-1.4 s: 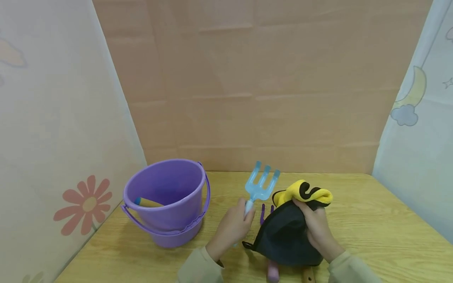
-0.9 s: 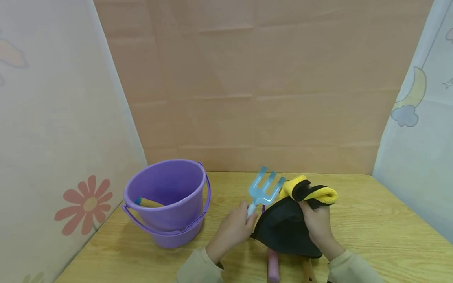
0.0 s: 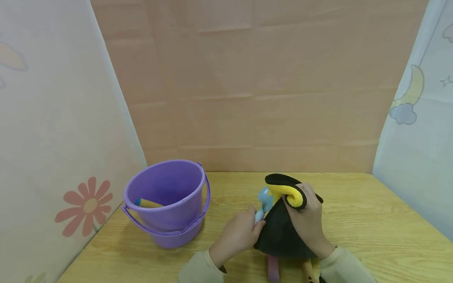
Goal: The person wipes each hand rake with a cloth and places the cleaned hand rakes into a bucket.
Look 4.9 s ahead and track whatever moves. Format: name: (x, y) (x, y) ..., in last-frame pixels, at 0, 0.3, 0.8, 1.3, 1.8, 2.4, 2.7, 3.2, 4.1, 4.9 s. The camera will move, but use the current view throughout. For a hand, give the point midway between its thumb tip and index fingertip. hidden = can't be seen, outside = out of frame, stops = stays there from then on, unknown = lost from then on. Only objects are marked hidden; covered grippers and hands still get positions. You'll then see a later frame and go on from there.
yellow and dark gray cloth: (285, 219) (279, 221) (277, 223) (276, 224) (277, 222) (278, 223) (281, 224) (284, 224) (299, 215) (292, 220)
right hand: (288, 194) (276, 207) (276, 205) (276, 208) (276, 200) (279, 195) (285, 192) (293, 196) (329, 180) (303, 202)

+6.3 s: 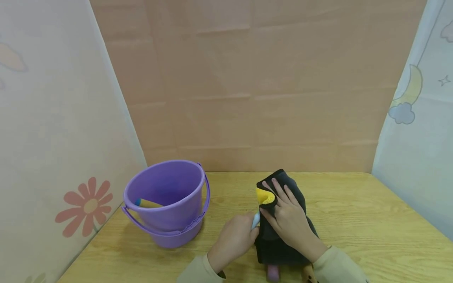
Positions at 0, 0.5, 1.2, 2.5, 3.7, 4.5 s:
yellow and dark gray cloth: (277, 214) (277, 221) (278, 224) (293, 221) (288, 218) (274, 229)
right hand: (274, 219) (275, 211) (281, 205) (304, 197) (295, 198) (267, 215)

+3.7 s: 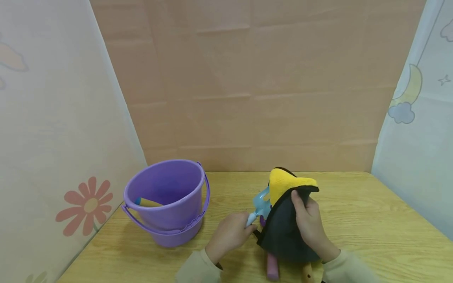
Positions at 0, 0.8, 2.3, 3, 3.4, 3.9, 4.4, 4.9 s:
yellow and dark gray cloth: (287, 217) (274, 228) (285, 227) (295, 220) (289, 227) (282, 232) stops
light blue hand rake: (254, 215) (254, 219) (255, 220) (245, 208) (251, 206) (258, 208) (263, 211) (263, 213)
left hand: (256, 232) (256, 233) (256, 237) (248, 225) (254, 223) (262, 225) (266, 225) (265, 231)
right hand: (294, 197) (267, 214) (290, 203) (318, 184) (304, 186) (296, 190) (290, 194) (302, 190)

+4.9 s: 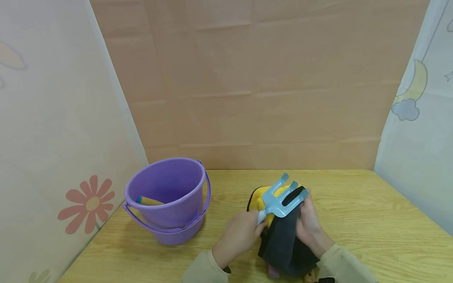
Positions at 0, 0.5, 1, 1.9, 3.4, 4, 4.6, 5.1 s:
light blue hand rake: (264, 212) (263, 217) (260, 217) (259, 216) (265, 210) (266, 216) (266, 218) (264, 223)

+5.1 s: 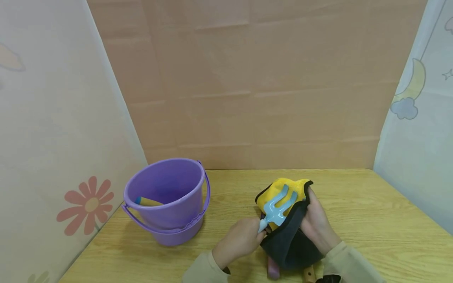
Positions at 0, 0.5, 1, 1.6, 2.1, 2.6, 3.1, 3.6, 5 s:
yellow and dark gray cloth: (289, 224) (287, 225) (285, 226) (281, 228) (280, 229) (284, 229) stops
light blue hand rake: (264, 222) (262, 222) (258, 215) (257, 209) (260, 212) (262, 218) (261, 224) (258, 225) (218, 192)
left hand: (266, 238) (263, 239) (261, 230) (262, 225) (264, 227) (265, 234) (263, 241) (259, 240) (215, 204)
right hand: (306, 185) (303, 186) (308, 188) (293, 195) (288, 195) (298, 192) (301, 193) (289, 192) (305, 198)

